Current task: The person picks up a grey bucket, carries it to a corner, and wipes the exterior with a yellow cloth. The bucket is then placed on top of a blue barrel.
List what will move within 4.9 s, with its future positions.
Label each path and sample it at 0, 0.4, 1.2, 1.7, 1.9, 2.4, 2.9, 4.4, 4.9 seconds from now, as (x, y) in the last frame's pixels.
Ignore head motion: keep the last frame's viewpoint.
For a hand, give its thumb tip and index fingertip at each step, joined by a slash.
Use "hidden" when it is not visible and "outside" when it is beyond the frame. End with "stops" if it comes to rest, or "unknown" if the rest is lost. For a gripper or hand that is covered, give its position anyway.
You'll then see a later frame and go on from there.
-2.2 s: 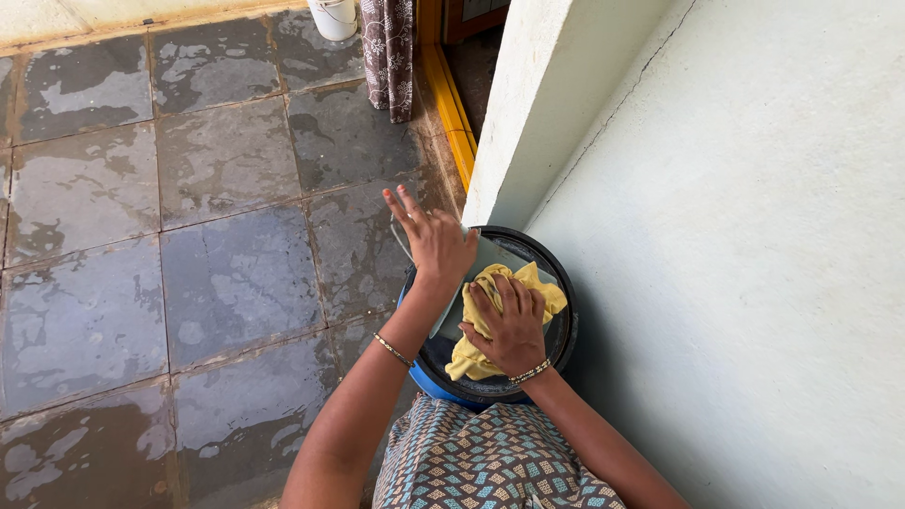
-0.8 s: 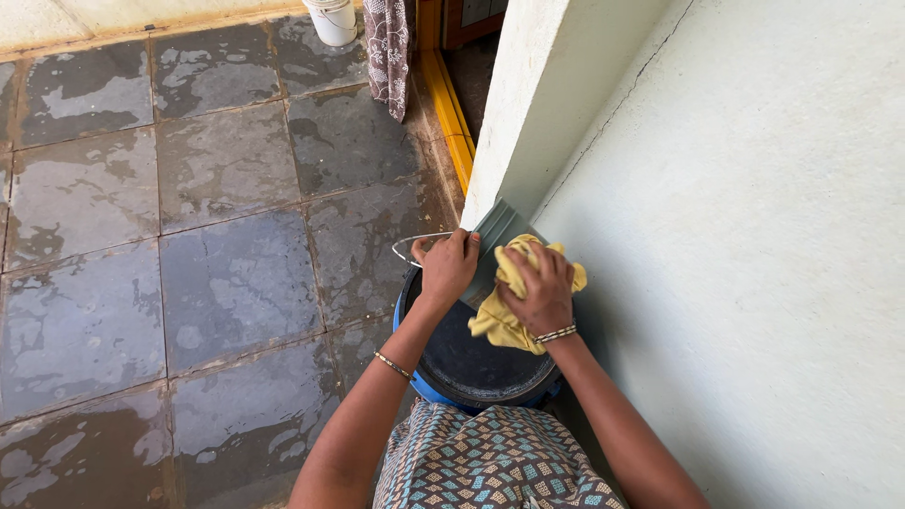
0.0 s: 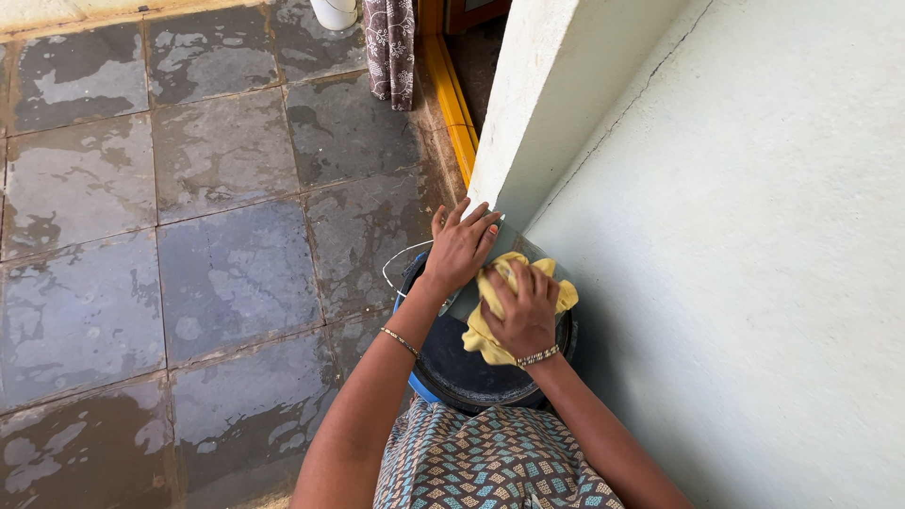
grey bucket: (495, 271) (491, 269) (500, 268) (504, 274) (506, 276) (484, 257) (484, 263) (455, 267) (465, 265)
yellow cloth: (515, 304) (507, 290) (512, 281) (537, 310) (543, 322) (596, 318) (536, 311) (504, 288) (508, 312)
left hand: (494, 230)/(498, 214) (489, 226)/(494, 215) (497, 225)/(487, 206) (506, 228)/(497, 207) (504, 237)/(497, 215) (439, 231)/(425, 203) (426, 246)/(422, 227) (470, 236)/(479, 210) (456, 228)/(466, 205)
right hand: (485, 299)/(491, 268) (497, 252)/(508, 233) (508, 236)/(520, 219) (525, 307)/(538, 279) (565, 300)/(580, 275) (620, 292)/(635, 268) (538, 300)/(539, 269) (504, 258)/(500, 229) (505, 317)/(503, 288)

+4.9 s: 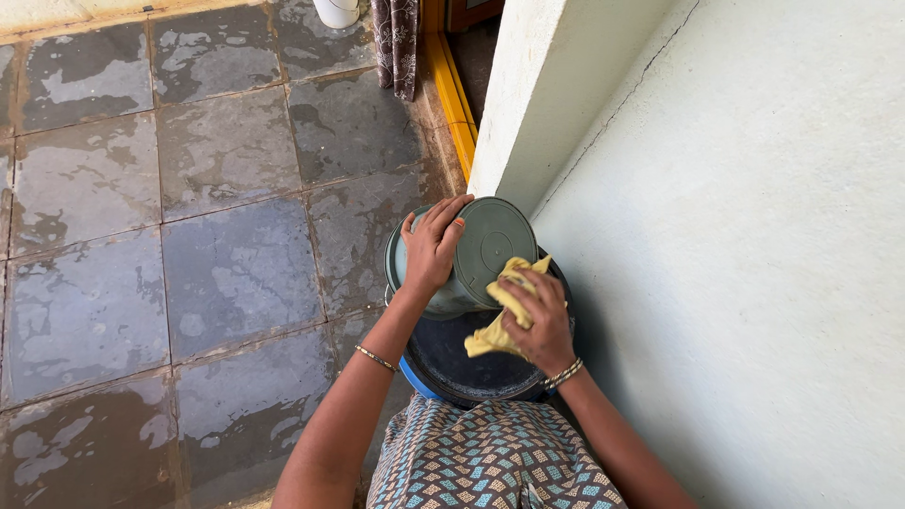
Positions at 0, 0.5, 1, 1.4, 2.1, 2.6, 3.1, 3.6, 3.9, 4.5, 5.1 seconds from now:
grey bucket: (467, 257) (463, 260) (477, 257) (478, 259) (478, 260) (477, 260) (471, 264) (473, 259) (477, 258) (480, 250) (487, 251)
yellow cloth: (509, 304) (502, 281) (518, 323) (540, 313) (517, 290) (535, 329) (540, 280) (497, 303) (516, 332) (529, 309) (545, 325)
left hand: (458, 221)/(468, 198) (470, 229)/(477, 200) (490, 224)/(502, 200) (497, 232)/(509, 205) (498, 226)/(515, 208) (491, 228)/(509, 210) (483, 229)/(501, 213) (485, 216)/(502, 213) (488, 211)/(506, 209) (435, 215)/(420, 199) (428, 229)/(431, 242)
right hand: (506, 309)/(504, 281) (495, 267)/(494, 237) (508, 337)/(498, 306) (546, 299)/(540, 272) (496, 305)/(489, 272) (526, 339)/(518, 312) (523, 266)/(522, 238) (474, 340)/(463, 309) (500, 355)/(491, 323) (522, 298)/(530, 276) (549, 299)/(558, 275)

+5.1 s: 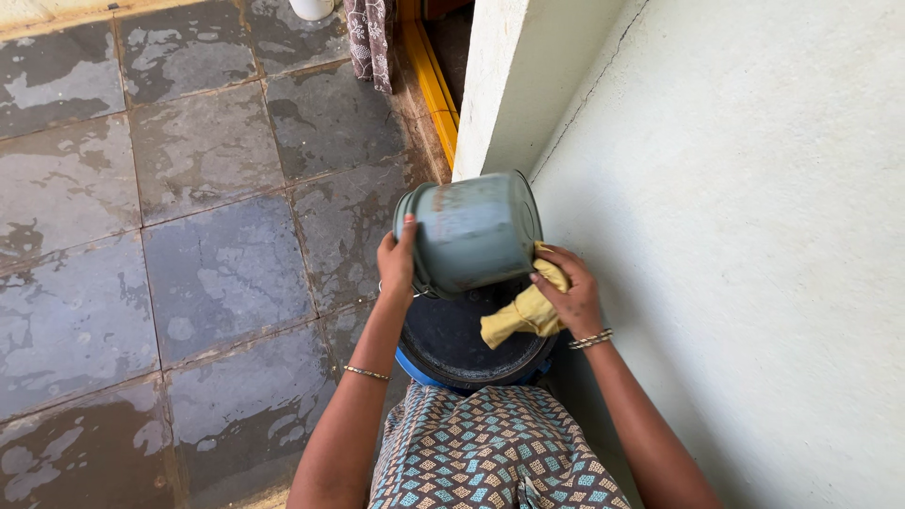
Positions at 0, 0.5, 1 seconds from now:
grey bucket: (468, 235) (467, 230) (486, 244)
yellow cloth: (529, 304) (570, 299) (568, 269)
left hand: (408, 217)/(413, 230) (488, 245)/(467, 222) (475, 263)/(496, 242)
right hand: (532, 277)/(539, 254) (619, 269)/(598, 242) (614, 242)/(595, 212)

